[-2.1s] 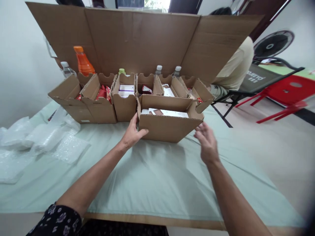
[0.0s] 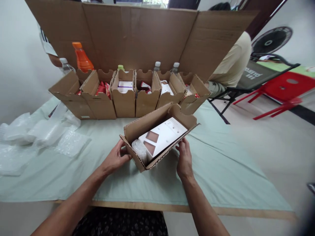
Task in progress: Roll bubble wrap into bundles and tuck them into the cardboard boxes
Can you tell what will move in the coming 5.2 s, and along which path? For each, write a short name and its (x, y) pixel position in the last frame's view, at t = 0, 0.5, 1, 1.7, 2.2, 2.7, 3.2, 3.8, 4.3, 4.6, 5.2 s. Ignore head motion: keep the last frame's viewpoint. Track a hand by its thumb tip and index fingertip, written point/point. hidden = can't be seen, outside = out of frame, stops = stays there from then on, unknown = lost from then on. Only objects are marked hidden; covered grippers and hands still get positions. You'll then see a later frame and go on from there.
cardboard box with white and brown carton: (158, 138) (188, 152) (291, 145) (245, 109) (233, 101) (227, 98) (219, 97) stops
cardboard box with red and clear cracker bag: (194, 93) (194, 93) (194, 93) (194, 93) (194, 93) (194, 93) (194, 93) (192, 95) (199, 116) (233, 167) (213, 164)
left hand: (133, 155)/(133, 140) (155, 168)/(160, 157) (200, 149)/(197, 131) (196, 146)/(202, 137) (196, 146)/(202, 142) (196, 146)/(203, 144) (196, 146)/(203, 144) (194, 145)/(200, 142) (180, 154)/(184, 144) (168, 148)/(168, 132) (164, 164)/(168, 146)

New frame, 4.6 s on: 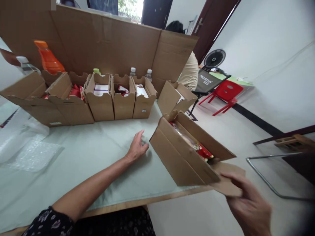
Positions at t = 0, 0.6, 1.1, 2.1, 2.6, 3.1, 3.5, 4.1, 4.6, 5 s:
cardboard box with red and clear cracker bag: (192, 151) (179, 151) (129, 115) (123, 111) stops
folded bubble wrap sheet: hidden hidden hidden (20, 134) (20, 134) (20, 134) (20, 134) (29, 134) (39, 134) (94, 156)
bubble wrap pouch with flap: (37, 154) (37, 154) (37, 154) (37, 154) (39, 152) (43, 152) (45, 153) (24, 166) stops
left hand: (147, 145)/(146, 130) (142, 159)/(146, 142) (108, 130)/(108, 119) (94, 171)/(100, 158) (37, 162)/(41, 151) (65, 162)/(72, 159) (69, 163)/(68, 158) (20, 151)/(29, 145) (34, 121)/(36, 120) (85, 138)/(79, 144)
right hand: (220, 178)/(221, 168) (182, 173)/(183, 168) (141, 126)/(143, 122) (144, 127)/(147, 123) (141, 129)/(143, 125) (141, 129)/(143, 126) stops

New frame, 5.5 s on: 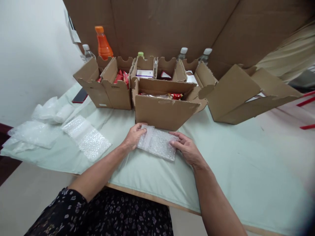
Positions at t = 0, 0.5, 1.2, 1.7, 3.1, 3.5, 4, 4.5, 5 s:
folded bubble wrap sheet: (157, 142) (164, 149) (164, 144) (171, 144) (171, 142) (170, 143) (161, 146) (164, 148) (165, 150)
left hand: (149, 129)/(147, 126) (150, 142)/(151, 126) (142, 133)/(144, 131) (141, 134)/(145, 129) (154, 154)/(158, 140) (150, 142)/(155, 139) (146, 133)/(147, 134) (139, 135)/(143, 131) (147, 137)/(151, 133)
right hand: (169, 141)/(167, 133) (179, 144)/(175, 143) (183, 138)/(182, 131) (191, 137)/(190, 135) (186, 136)/(188, 135) (189, 137)/(190, 135) (174, 141)/(174, 136) (180, 141)/(181, 144) (187, 136)/(187, 131)

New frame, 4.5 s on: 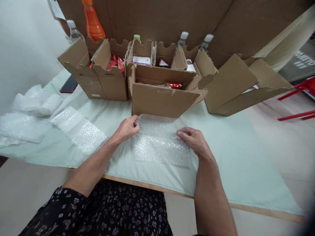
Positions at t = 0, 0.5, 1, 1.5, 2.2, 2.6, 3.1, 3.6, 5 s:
folded bubble wrap sheet: (160, 140) (162, 141) (157, 144) (159, 143) (161, 144) (162, 144) (156, 148) (158, 149) (159, 153)
left hand: (136, 127)/(141, 123) (145, 128)/(148, 125) (152, 139)/(151, 126) (152, 140)/(154, 129) (152, 141)/(155, 138) (154, 144)/(155, 143) (144, 132)/(145, 120) (145, 132)/(147, 119) (146, 138)/(149, 140)
right hand: (177, 132)/(178, 135) (185, 127)/(184, 122) (157, 134)/(158, 125) (156, 138)/(152, 129) (177, 131)/(178, 125) (176, 131)/(177, 126) (174, 140)/(172, 137) (181, 138)/(179, 138) (181, 176)/(174, 166)

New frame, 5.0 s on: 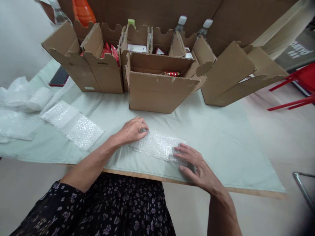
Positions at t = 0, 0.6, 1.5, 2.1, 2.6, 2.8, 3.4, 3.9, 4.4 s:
folded bubble wrap sheet: (158, 145) (156, 146) (145, 143) (141, 148) (142, 142) (141, 139) (139, 136) (140, 137) (139, 141)
bubble wrap pouch with flap: (73, 125) (73, 125) (65, 124) (62, 137) stops
left hand: (145, 131)/(148, 132) (137, 128)/(140, 130) (97, 135)/(99, 131) (137, 154)/(139, 145) (136, 168)/(142, 152) (134, 151)/(139, 145) (134, 150)/(136, 139) (132, 143)/(135, 138) (131, 142)/(134, 138)
right hand: (180, 166)/(173, 156) (177, 147)/(178, 147) (155, 161)/(151, 155) (144, 179)/(140, 168) (153, 169)/(148, 155) (158, 165)/(164, 146) (149, 154)/(140, 151) (144, 152)/(140, 146) (144, 152)/(142, 143)

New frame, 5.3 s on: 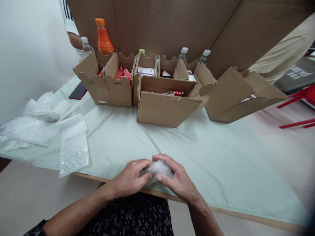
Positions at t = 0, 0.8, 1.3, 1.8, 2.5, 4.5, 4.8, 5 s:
cardboard box with red and clear cracker bag: (169, 103) (165, 100) (167, 98) (167, 97) (167, 104) (205, 145) (236, 143) (239, 132)
folded bubble wrap sheet: (157, 170) (214, 92) (180, 89) (179, 112) hidden hidden hidden hidden
left hand: (153, 174)/(155, 174) (147, 107)/(154, 104) (147, 110)/(154, 107) (147, 111)/(155, 108) unknown
right hand: (154, 173)/(152, 159) (212, 95)/(222, 83) (186, 86)/(181, 85) (183, 111)/(181, 115) (187, 115)/(188, 110) unknown

